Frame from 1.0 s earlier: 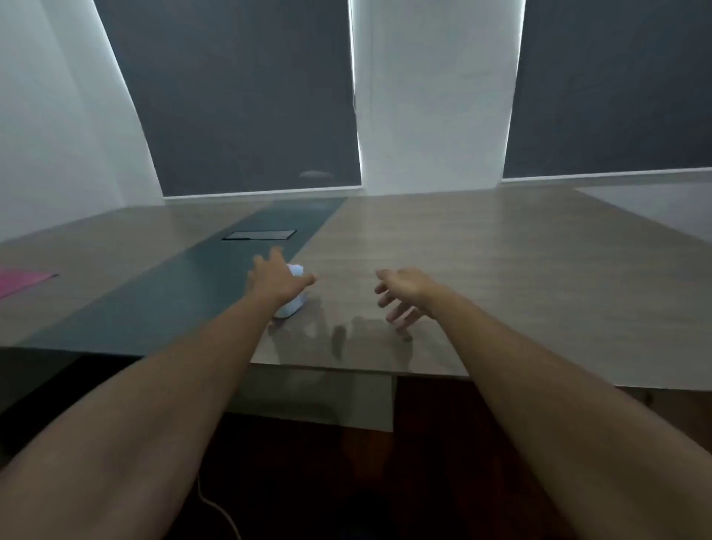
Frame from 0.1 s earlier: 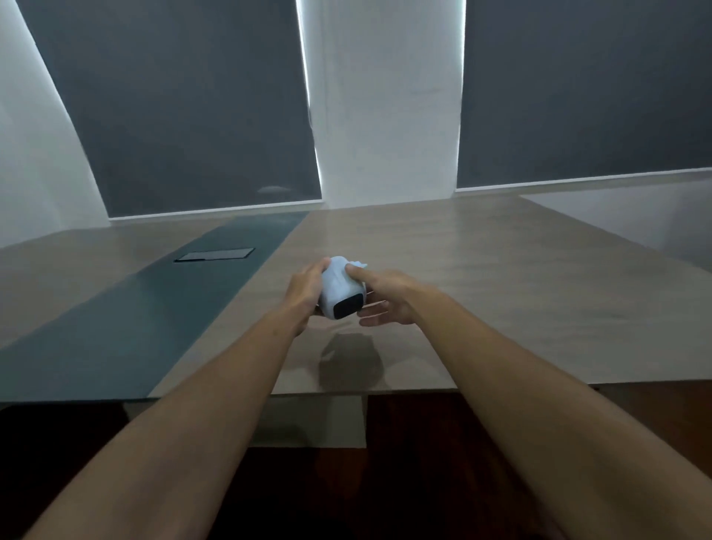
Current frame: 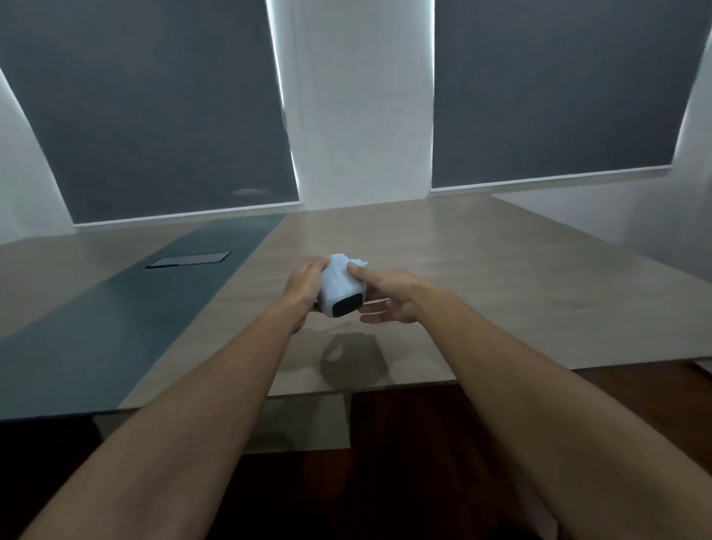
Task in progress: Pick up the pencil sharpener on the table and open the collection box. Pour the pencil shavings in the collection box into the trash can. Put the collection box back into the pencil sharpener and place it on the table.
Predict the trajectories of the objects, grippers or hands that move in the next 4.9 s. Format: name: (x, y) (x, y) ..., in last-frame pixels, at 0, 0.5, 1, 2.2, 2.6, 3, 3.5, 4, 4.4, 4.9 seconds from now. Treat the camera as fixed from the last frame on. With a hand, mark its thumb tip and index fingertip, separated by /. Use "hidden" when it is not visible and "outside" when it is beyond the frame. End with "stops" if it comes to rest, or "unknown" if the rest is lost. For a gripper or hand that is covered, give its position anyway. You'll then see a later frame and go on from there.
light blue pencil sharpener: (342, 286) (498, 278) (566, 313) hidden hidden hidden hidden hidden (573, 329) (573, 329)
translucent shavings collection box: hidden (548, 282) (666, 344) outside outside outside outside outside outside (708, 321)
left hand: (326, 260)/(332, 263) (489, 250)/(489, 251) (577, 304)/(557, 283) outside outside outside outside outside outside (651, 282)/(614, 260)
right hand: (346, 268)/(350, 290) (560, 263)/(561, 272) (693, 344)/(696, 336) outside outside outside outside outside outside outside

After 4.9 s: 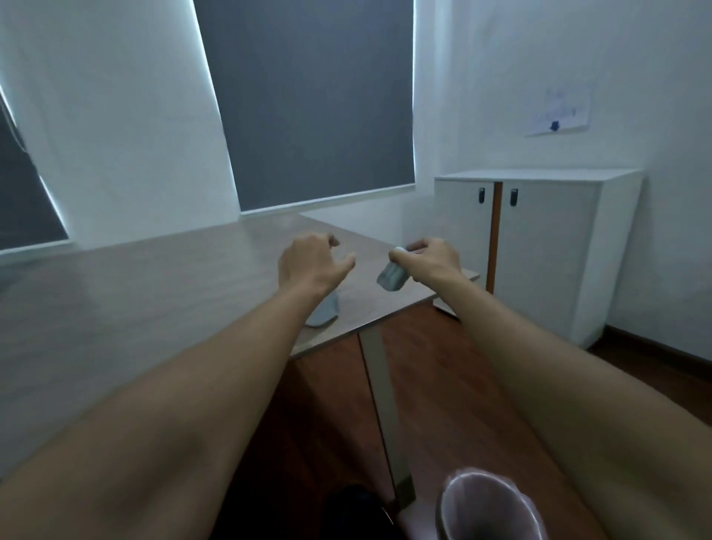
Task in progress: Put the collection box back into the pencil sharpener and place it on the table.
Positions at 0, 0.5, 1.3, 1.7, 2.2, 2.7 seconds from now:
light blue pencil sharpener: (323, 305) (315, 294) (219, 276) (177, 263) (3, 326) outside
translucent shavings collection box: (393, 274) (361, 284) (270, 266) hidden hidden hidden
left hand: (353, 254)/(336, 244) (325, 290)/(304, 272) (214, 263)/(216, 269) (174, 250)/(173, 251) (23, 313)/outside outside
right hand: (391, 251)/(402, 253) (366, 269)/(376, 273) (276, 253)/(291, 258) (211, 246)/(216, 260) (86, 283)/(90, 305) (108, 306)/(122, 318)

